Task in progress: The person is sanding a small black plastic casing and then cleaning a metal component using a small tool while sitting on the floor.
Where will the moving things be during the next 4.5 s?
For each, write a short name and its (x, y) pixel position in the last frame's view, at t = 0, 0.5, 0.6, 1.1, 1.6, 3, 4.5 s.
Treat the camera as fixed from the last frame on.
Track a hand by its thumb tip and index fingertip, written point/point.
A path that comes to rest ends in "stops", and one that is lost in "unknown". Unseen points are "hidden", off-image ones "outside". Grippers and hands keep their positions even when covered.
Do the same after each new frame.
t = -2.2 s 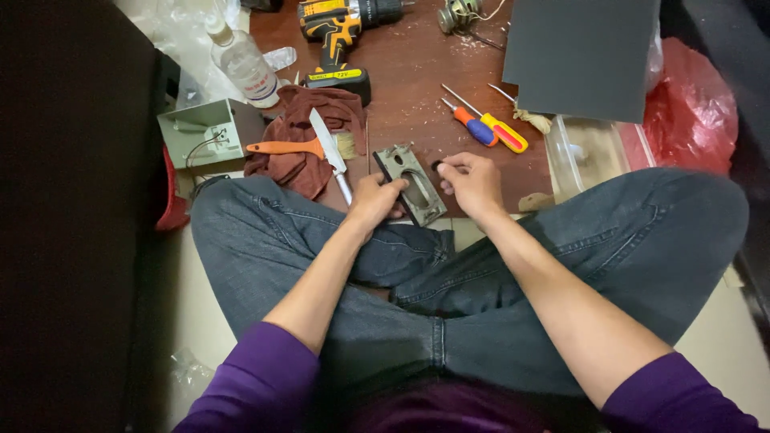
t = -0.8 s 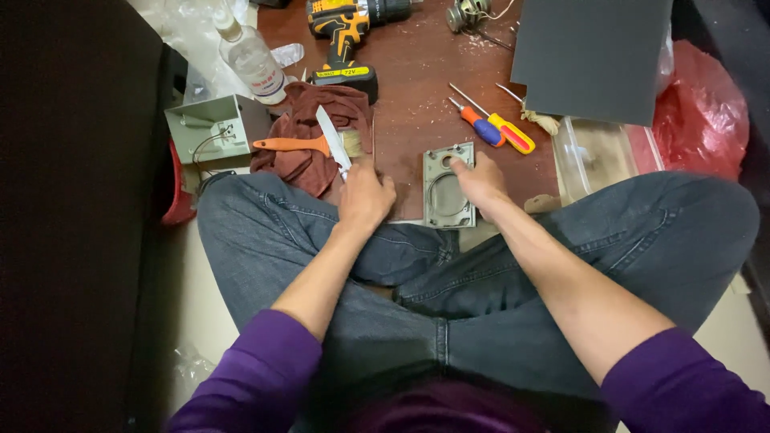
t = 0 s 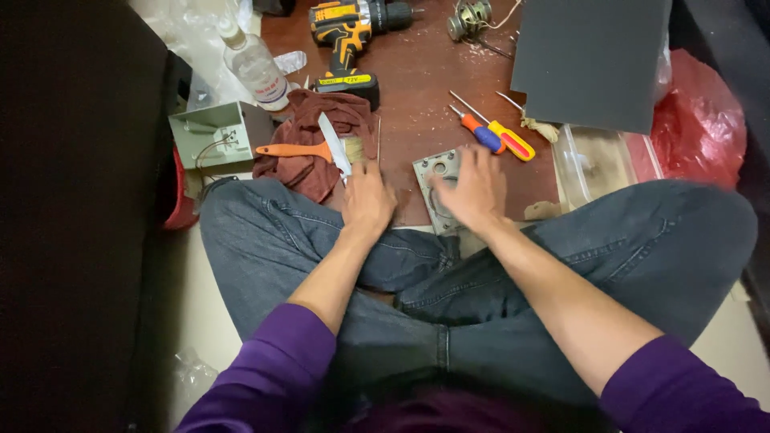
grey speaker front panel: (440, 190) (440, 183) (440, 183) (440, 183) (430, 183) (423, 191) (429, 185)
short orange and blue screwdriver: (479, 131) (468, 133) (464, 135) (406, 174) (401, 178) (405, 196) (411, 190)
left hand: (384, 186)/(377, 176) (407, 182)/(398, 201) (404, 182)/(395, 200) (411, 180)/(408, 187) (402, 181)/(404, 195) (409, 201)/(400, 190) (410, 196)/(411, 181)
right hand: (431, 178)/(459, 151) (475, 147)/(487, 136) (470, 154)/(482, 138) (410, 199)/(416, 186) (432, 191)/(433, 170) (416, 209)/(445, 158) (417, 205)/(449, 161)

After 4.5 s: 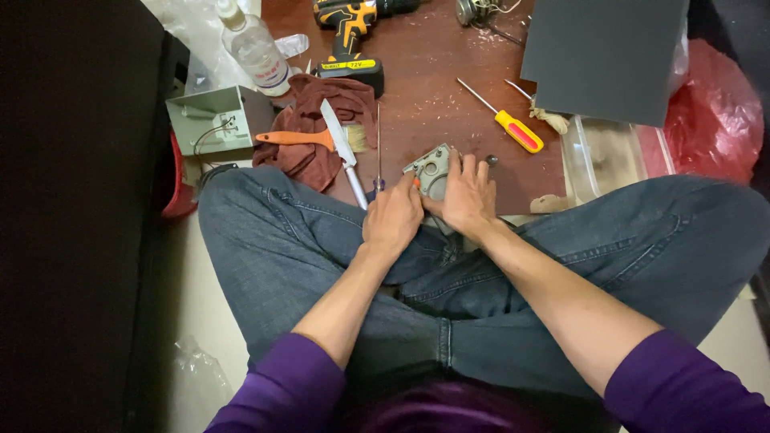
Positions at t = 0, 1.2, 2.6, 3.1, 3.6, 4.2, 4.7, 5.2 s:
grey speaker front panel: (436, 179) (436, 180) (456, 180) (458, 179) (458, 180) (460, 181) (455, 187) (456, 174)
short orange and blue screwdriver: (415, 183) (423, 185) (440, 185) (446, 189) (444, 187) (443, 181) (441, 176) (391, 149)
left hand: (414, 188)/(415, 173) (422, 193)/(421, 180) (441, 191)/(442, 175) (450, 195)/(449, 181) (445, 195)/(444, 179) (442, 189)/(441, 173) (440, 180)/(439, 168) (393, 164)/(388, 146)
right hand: (421, 198)/(455, 153) (425, 198)/(457, 150) (449, 171)/(476, 176) (448, 174)/(476, 179) (450, 174)/(476, 178) (448, 174)/(471, 182) (443, 175)/(470, 181) (452, 155)/(483, 151)

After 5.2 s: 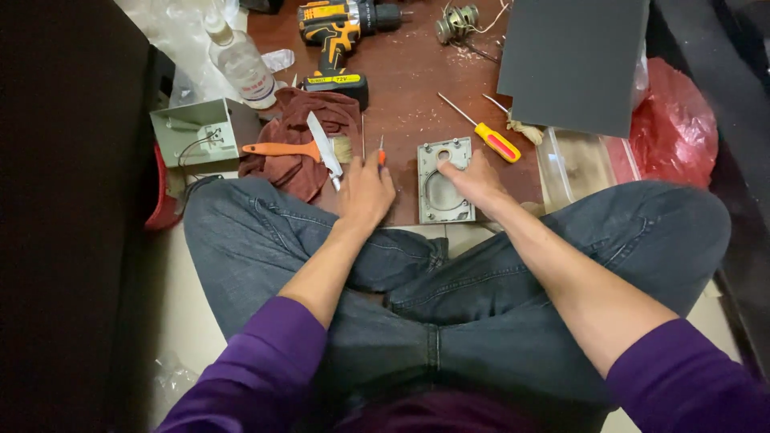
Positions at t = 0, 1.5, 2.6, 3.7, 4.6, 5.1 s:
short orange and blue screwdriver: (381, 159) (399, 161) stops
silver kitchen knife: (330, 159) (359, 172) (357, 188) (360, 193) (364, 192) (398, 188)
left hand: (384, 173)/(379, 157) (405, 176)/(386, 166) (402, 193)/(381, 193) (405, 194)/(380, 193) (408, 187)/(385, 192) (403, 190)/(397, 192)
right hand: (440, 165)/(469, 162) (442, 207)/(454, 156) (448, 217)/(443, 162) (442, 211)/(444, 157) (436, 202)/(451, 156) (436, 209)/(472, 167)

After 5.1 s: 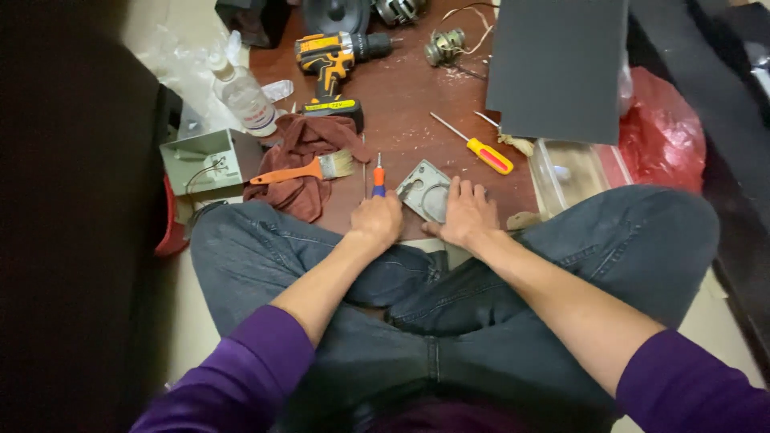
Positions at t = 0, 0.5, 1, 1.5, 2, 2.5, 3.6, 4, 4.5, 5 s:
grey speaker front panel: (431, 195) (429, 195) (428, 195) (426, 197) (434, 197) (437, 172) (430, 191) stops
silver kitchen knife: (387, 206) (390, 213) (392, 210) (395, 214) (320, 166) (326, 163) stops
left hand: (392, 207)/(387, 209) (404, 206)/(395, 218) (403, 207)/(396, 219) (409, 214)/(400, 224) (346, 157)/(348, 149) (344, 223)/(343, 205) (402, 199)/(405, 190) (427, 230)/(422, 221) (414, 234)/(422, 220) (430, 244)/(439, 205)
right hand: (425, 224)/(459, 180) (422, 226)/(458, 182) (423, 224)/(458, 181) (421, 227)/(455, 182) (455, 197)/(469, 186) (452, 182)/(468, 181) (449, 192)/(462, 168) (442, 189)/(454, 163) (440, 193)/(450, 161) (440, 192)/(446, 161)

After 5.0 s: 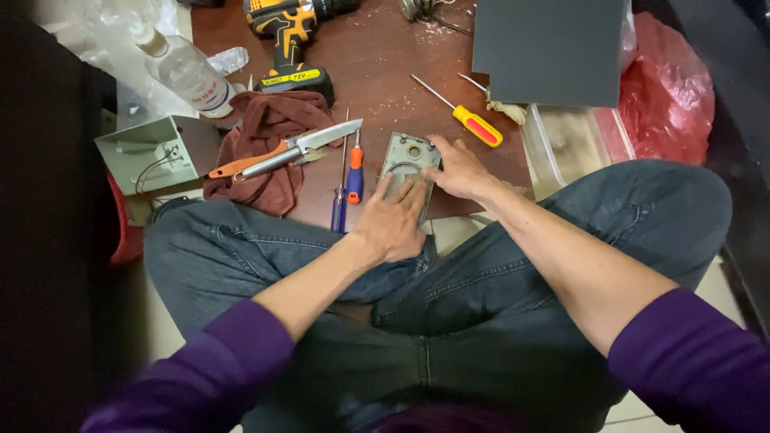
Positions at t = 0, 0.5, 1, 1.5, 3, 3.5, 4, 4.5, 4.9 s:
grey speaker front panel: (408, 172) (405, 167) (410, 178) (406, 182) (409, 188) (408, 199) (407, 201) (402, 204) (401, 205)
left hand: (416, 230)/(423, 187) (428, 218)/(421, 182) (425, 220)/(419, 181) (403, 202)/(404, 206) (388, 200)/(396, 194) (394, 182)/(391, 180) (397, 178)/(391, 177) (391, 185)/(383, 188) (389, 183)/(381, 187)
right hand: (424, 171)/(429, 137) (423, 171)/(429, 139) (427, 164)/(429, 144) (422, 178)/(430, 150) (419, 185)/(437, 163) (414, 201)/(427, 171) (414, 201)/(426, 171) (414, 197)/(421, 163) (415, 200)/(419, 170)

